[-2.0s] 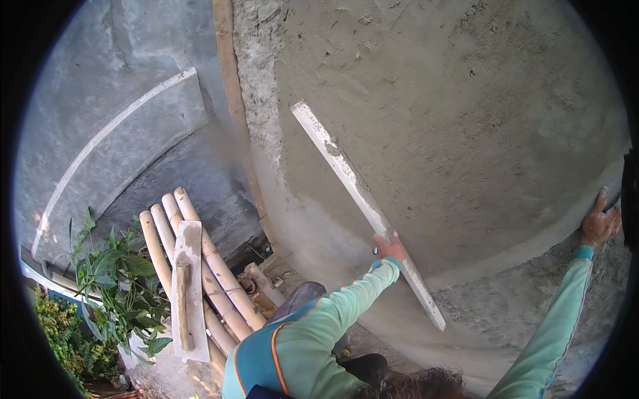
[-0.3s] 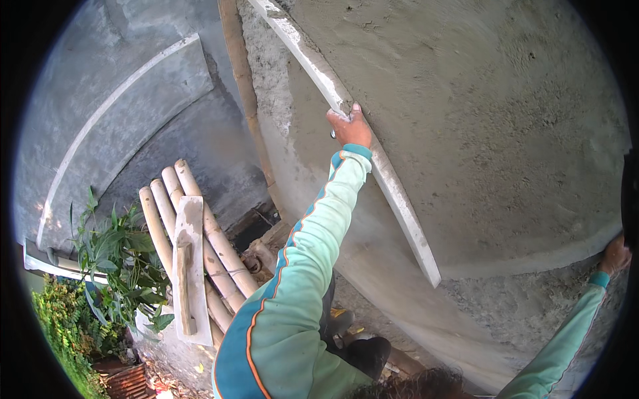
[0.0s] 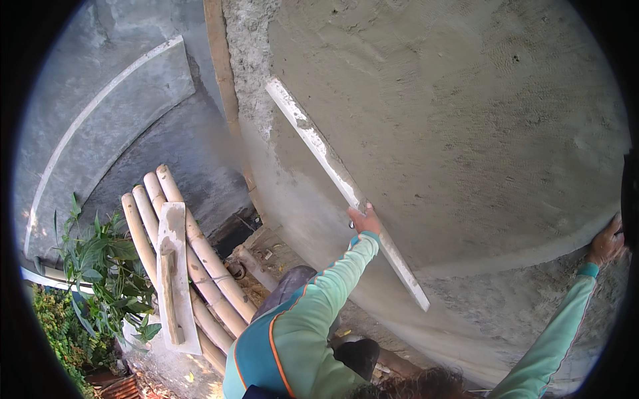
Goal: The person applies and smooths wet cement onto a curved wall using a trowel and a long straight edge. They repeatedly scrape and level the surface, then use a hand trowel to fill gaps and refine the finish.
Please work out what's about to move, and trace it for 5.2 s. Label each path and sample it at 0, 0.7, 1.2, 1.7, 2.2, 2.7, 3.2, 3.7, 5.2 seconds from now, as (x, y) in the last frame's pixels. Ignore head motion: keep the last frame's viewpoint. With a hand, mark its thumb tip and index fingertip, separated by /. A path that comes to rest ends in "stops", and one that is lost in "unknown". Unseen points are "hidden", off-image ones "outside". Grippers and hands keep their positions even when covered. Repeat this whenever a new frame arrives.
long white straight edge: (351, 193) (452, 73) (438, 131) (562, 103) (446, 118) (372, 193) (486, 95) (392, 151) (396, 209)
left hand: (368, 204)/(352, 207) (458, 47)/(424, 28) (452, 179)/(430, 159) (571, 77)/(543, 26) (462, 163)/(436, 129) (396, 219)/(372, 213) (500, 112)/(467, 88) (413, 182)/(385, 163) (396, 203)/(388, 199)

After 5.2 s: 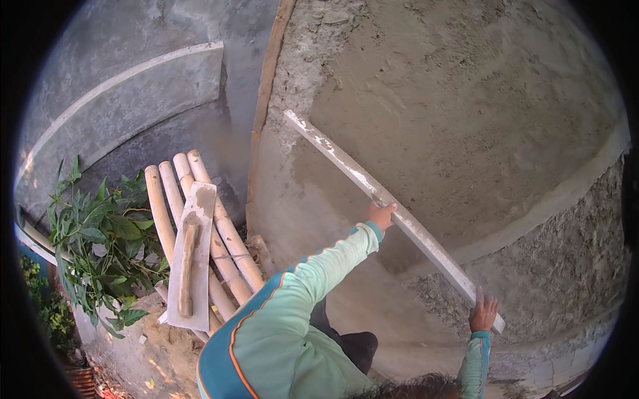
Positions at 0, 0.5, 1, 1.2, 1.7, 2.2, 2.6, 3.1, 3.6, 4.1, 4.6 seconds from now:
long white straight edge: (394, 209) (418, 201) (422, 203) (427, 206) (445, 222) (452, 229) (440, 171) (423, 206) (458, 130) (448, 175) (489, 113)
left hand: (396, 203)/(388, 203) (412, 191)/(404, 192) (406, 183)/(401, 185) (423, 197)/(414, 197) (411, 186)/(407, 188) (436, 212)/(430, 211) (429, 152)/(424, 154) (424, 199)/(413, 198) (455, 112)/(446, 112) (451, 169)/(439, 167) (488, 94)/(470, 90)
right hand: (479, 307)/(483, 287) (498, 280)/(502, 270) (496, 273)/(499, 264) (499, 283)/(502, 274) (496, 281)/(497, 275) (510, 293)/(513, 287) (506, 270)/(512, 258) (495, 291)/(500, 281) (516, 258)/(526, 244) (503, 283)/(512, 271) (520, 255)/(534, 242)

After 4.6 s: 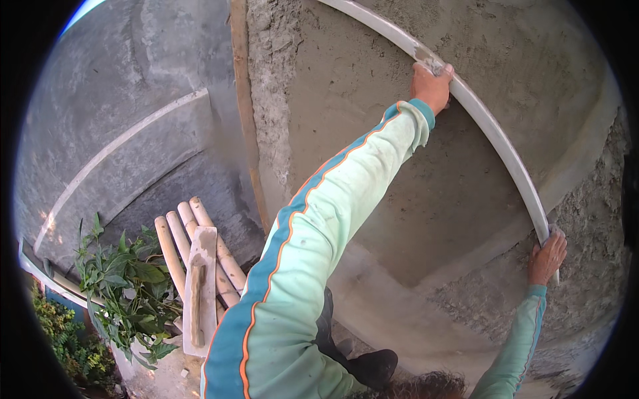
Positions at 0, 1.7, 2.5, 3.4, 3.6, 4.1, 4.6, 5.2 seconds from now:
long white straight edge: (461, 90) (393, 120) (331, 274) (335, 276) (339, 276) (354, 271) (359, 286) (346, 280)
pointed trowel with wooden handle: hidden hidden hidden (391, 316) (358, 265) (303, 183) (317, 247) (398, 283)
left hand: (449, 67)/(432, 71) (384, 104)/(368, 102) (321, 260)/(312, 260) (357, 305)/(353, 292) (370, 317)/(365, 305) (377, 331)/(372, 327) (378, 326)/(374, 320) (348, 305)/(369, 305)
right hand: (541, 246)/(554, 227) (477, 261)/(491, 249) outside (410, 330)/(415, 318) (377, 274)/(381, 261) (316, 195)/(326, 184) (320, 241)/(327, 244) (412, 303)/(422, 300)

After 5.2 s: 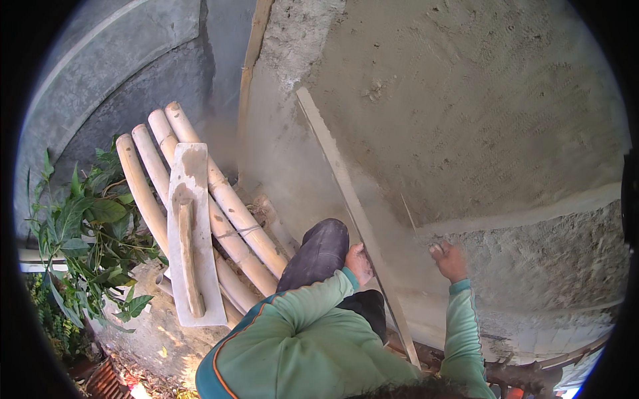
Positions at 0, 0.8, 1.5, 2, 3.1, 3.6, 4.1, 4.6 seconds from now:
long white straight edge: (357, 214) (360, 208) (361, 211) (361, 211) (354, 197) (358, 199) (349, 192) (351, 191)
pointed trowel with wooden handle: (417, 227) (362, 100) (434, 104) (392, 108) (420, 80) (388, 73) (369, 60) (376, 113)
left hand: (362, 244)/(379, 245) (368, 254)/(378, 259) (368, 246)/(364, 259) (367, 245)/(369, 255) (363, 240)/(359, 255) (367, 241)/(368, 248) (360, 236)/(367, 241) (361, 234)/(368, 237)
right hand: (432, 251)/(437, 248) (378, 113)/(385, 108) (433, 117)/(431, 119) (400, 122)/(399, 128) (420, 107)/(423, 109) (393, 84)/(404, 89) (380, 72)/(378, 79) (383, 123)/(386, 130)

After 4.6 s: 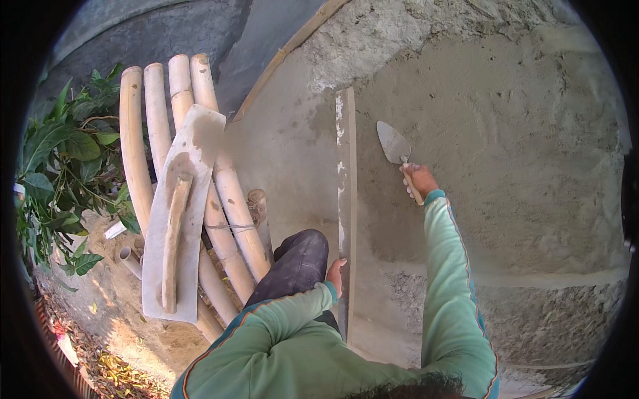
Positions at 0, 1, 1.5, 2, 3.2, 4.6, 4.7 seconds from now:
long white straight edge: (346, 214) (343, 214) (326, 216) (327, 203) hidden (138, 164) (138, 164)
pointed trowel with wooden handle: (400, 155) (413, 147) (388, 227) (392, 291) (380, 271) (396, 351) (391, 378)
left hand: (346, 259)/(347, 262) (342, 258)/(342, 261) (332, 249)/(331, 257) (320, 198)/(334, 198) unknown
right hand: (404, 166)/(402, 173) (417, 162)/(411, 167) (387, 246)/(387, 251) (374, 315)/(383, 309) (357, 288)/(358, 290) (384, 364)/(385, 364) (379, 387)/(379, 387)

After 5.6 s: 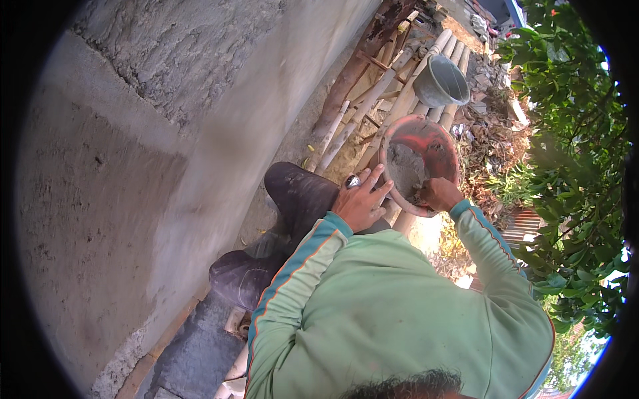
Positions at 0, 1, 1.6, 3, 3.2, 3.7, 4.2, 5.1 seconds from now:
pointed trowel with wooden handle: (417, 187) (151, 261) hidden hidden hidden (107, 269) hidden hidden
left hand: (379, 212)/(392, 184) (244, 299)/(235, 307) stops
right hand: (424, 202)/(427, 194) (176, 255)/(167, 233) unknown

